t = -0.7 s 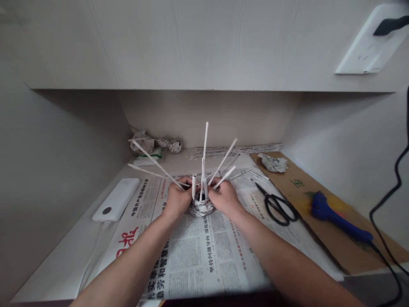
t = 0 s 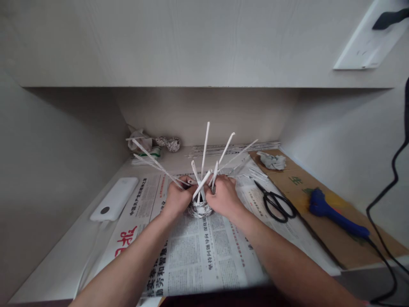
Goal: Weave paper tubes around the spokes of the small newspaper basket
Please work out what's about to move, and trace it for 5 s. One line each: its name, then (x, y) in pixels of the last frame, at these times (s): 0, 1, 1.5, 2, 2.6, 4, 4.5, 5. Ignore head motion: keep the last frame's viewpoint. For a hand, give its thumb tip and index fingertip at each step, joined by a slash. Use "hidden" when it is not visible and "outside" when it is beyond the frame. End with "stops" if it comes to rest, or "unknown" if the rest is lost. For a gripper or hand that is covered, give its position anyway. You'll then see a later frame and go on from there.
left hand: (201, 187)/(196, 188) (200, 185)/(200, 183) (203, 185)/(201, 186) (204, 187)/(203, 188) (200, 186)/(201, 185) (201, 183)/(199, 183) (194, 181)/(192, 182) (194, 179)/(194, 177)
right hand: (206, 186)/(206, 186) (206, 182)/(207, 185) (210, 172)/(212, 181) (214, 173)/(213, 180) (207, 181)/(207, 180) (204, 183)/(203, 179) (203, 178)/(205, 184) (203, 179)/(204, 185)

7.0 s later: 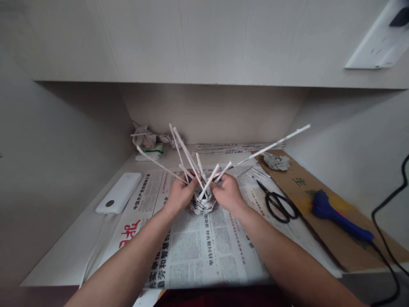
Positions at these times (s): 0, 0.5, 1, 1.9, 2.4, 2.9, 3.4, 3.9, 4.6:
left hand: (201, 177)/(201, 176) (201, 184)/(203, 178) (205, 186)/(204, 183) (206, 187)/(206, 183) (203, 189)/(208, 186) (207, 187)/(208, 186) (208, 191)/(208, 185) (205, 188)/(206, 183) (200, 181)/(198, 181)
right hand: (207, 180)/(207, 178) (209, 182)/(208, 180) (205, 186)/(204, 183) (211, 173)/(209, 177) (212, 168)/(212, 177) unknown

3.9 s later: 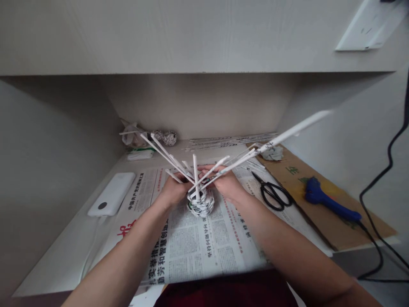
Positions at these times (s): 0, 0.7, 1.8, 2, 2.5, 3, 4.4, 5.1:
small woven newspaper basket with paper tube spokes: (200, 201) (200, 194) (200, 194) (203, 194) (203, 195) (200, 194) (199, 195) (203, 193)
left hand: (200, 183)/(200, 178) (194, 177)/(192, 177) (194, 176)/(191, 180) (197, 177)/(195, 179) (203, 177)/(200, 177) (198, 176)/(195, 171) (200, 178)/(197, 170) (198, 179)/(200, 174)
right hand: (200, 173)/(197, 169) (203, 172)/(202, 173) (199, 173)/(201, 180) (201, 172)/(202, 179) (203, 170)/(203, 177) (206, 166)/(206, 177) (205, 176)/(204, 174) (205, 170)/(209, 169)

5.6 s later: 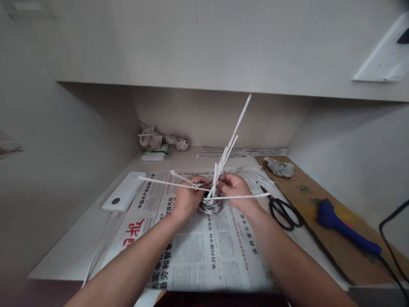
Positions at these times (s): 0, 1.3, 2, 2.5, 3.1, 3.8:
small woven newspaper basket with paper tube spokes: (210, 201) (208, 201) (207, 201) (208, 198) (207, 199) (203, 197)
left hand: (207, 186)/(211, 185) (211, 187)/(211, 181) (208, 180)/(204, 183) (210, 184)/(206, 180) (211, 186)/(209, 182) (203, 180)/(200, 180)
right hand: (215, 182)/(215, 182) (213, 186)/(214, 184) (212, 187)/(209, 186) (214, 185)/(213, 185) (214, 187)/(213, 187) (208, 188)/(209, 186)

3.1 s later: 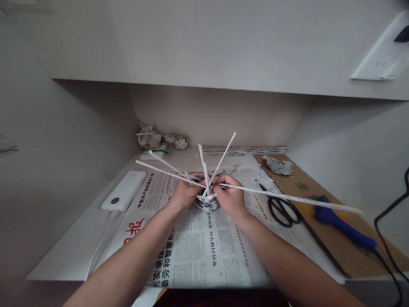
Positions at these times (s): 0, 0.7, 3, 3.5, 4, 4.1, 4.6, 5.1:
small woven newspaper basket with paper tube spokes: (207, 198) (204, 195) (198, 192) (200, 194) (201, 198) stops
bunch of short paper tube offcuts: (261, 177) (261, 177) hidden (223, 187) (213, 174) (212, 172) (208, 177) (208, 184)
left hand: (211, 184)/(210, 180) (203, 179)/(200, 179) (199, 175)/(196, 171) (199, 176)/(199, 173) (203, 180)/(204, 175) (203, 180)/(204, 174) (206, 181)/(204, 176) (203, 183)/(205, 177)

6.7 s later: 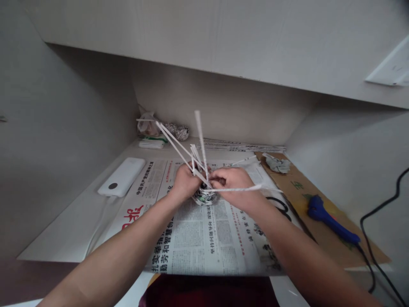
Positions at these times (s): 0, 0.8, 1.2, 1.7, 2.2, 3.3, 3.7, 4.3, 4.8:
small woven newspaper basket with paper tube spokes: (205, 192) (202, 192) (203, 187) (201, 183) (201, 183) (203, 189) stops
left hand: (209, 174)/(209, 171) (208, 172)/(207, 169) (206, 170)/(204, 167) (201, 165)/(199, 163) (200, 164)/(198, 162) (205, 171)/(206, 168) stops
right hand: (213, 182)/(208, 183) (213, 200)/(209, 195) (258, 164)/(258, 165) (259, 165)/(259, 162) (270, 155)/(270, 159) (213, 183)/(209, 185) (221, 186)/(208, 185) (207, 195)/(207, 189) (207, 194)/(205, 186)

